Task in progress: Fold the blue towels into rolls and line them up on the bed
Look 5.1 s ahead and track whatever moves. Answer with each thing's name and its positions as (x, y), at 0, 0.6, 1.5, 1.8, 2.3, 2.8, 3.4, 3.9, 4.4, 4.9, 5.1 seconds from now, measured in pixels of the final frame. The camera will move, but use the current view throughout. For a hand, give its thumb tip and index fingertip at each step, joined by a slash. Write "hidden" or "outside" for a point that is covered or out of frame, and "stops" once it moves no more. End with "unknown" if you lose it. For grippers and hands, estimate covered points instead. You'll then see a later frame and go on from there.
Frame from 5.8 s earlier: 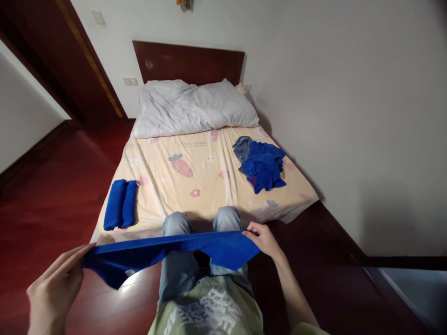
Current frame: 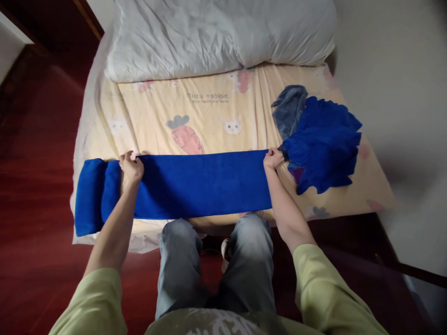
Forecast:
left hand: (141, 158)/(136, 153) (164, 163)/(147, 156) (156, 202)/(144, 192) (154, 215)/(138, 207) (188, 242)/(187, 226) (193, 243)/(192, 230) (192, 243)/(192, 230) (193, 244)/(192, 230) (198, 185)/(199, 187) (210, 157)/(206, 152) (212, 156)/(208, 152)

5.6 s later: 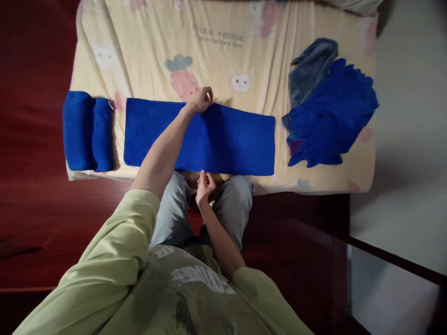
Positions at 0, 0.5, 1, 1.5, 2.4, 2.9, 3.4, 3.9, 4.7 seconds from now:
blue towel: (201, 138) (199, 132) hidden hidden (214, 139) (209, 10) (193, 117) (194, 129) (195, 133)
left hand: (211, 105)/(213, 101) (201, 29)/(194, 23) unknown
right hand: (205, 169)/(200, 174) (249, 166)/(243, 163) unknown

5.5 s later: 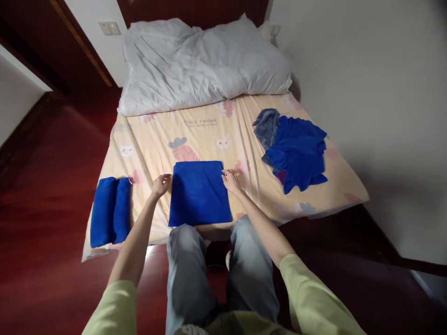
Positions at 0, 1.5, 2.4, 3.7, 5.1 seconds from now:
blue towel: (199, 193) (201, 191) (203, 183) (202, 179) (202, 185)
left hand: (171, 178)/(172, 177) (178, 160)/(177, 161) (181, 153)/(176, 156) (195, 168)/(190, 160) (179, 215)/(186, 206)
right hand: (224, 176)/(221, 171) (224, 160)/(223, 162) (223, 153)/(224, 155) (206, 166)/(204, 159) (232, 207)/(223, 204)

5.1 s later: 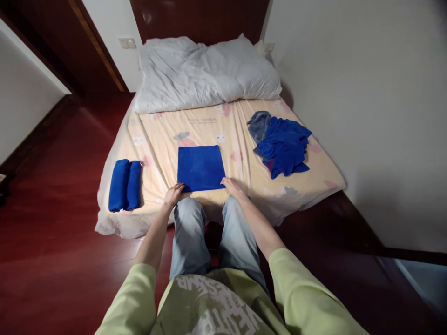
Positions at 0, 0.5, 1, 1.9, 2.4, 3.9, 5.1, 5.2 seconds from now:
left hand: (181, 192)/(186, 186) (181, 196)/(185, 193) (178, 192)/(180, 190) (177, 185)/(178, 185) (176, 188)/(178, 189) (177, 186)/(177, 188) (180, 194)/(186, 190) (181, 195)/(185, 189)
right hand: (226, 186)/(218, 185) (226, 186)/(222, 187) (225, 185)/(221, 182) (223, 186)/(227, 187) (223, 184)/(227, 187) (225, 184)/(226, 185) (227, 193)/(219, 188) (228, 193)/(221, 187)

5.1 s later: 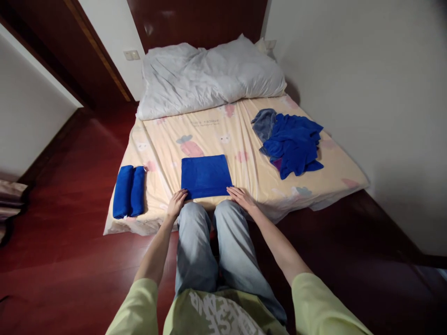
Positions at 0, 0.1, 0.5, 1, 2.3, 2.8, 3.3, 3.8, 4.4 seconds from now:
left hand: (185, 198)/(190, 194) (185, 199)/(190, 193) (185, 197)/(189, 190) (184, 196)/(188, 189) (182, 187)/(181, 190) (182, 186)/(182, 189) (183, 186)/(182, 189) (183, 186)/(181, 188) (190, 196)/(192, 186)
right hand: (233, 196)/(225, 191) (234, 196)/(227, 190) (232, 192)/(226, 186) (234, 190)/(226, 187) (233, 182)/(232, 183) (232, 181)/(232, 181) (232, 181)/(232, 181) (232, 181)/(232, 181) (232, 191)/(225, 184)

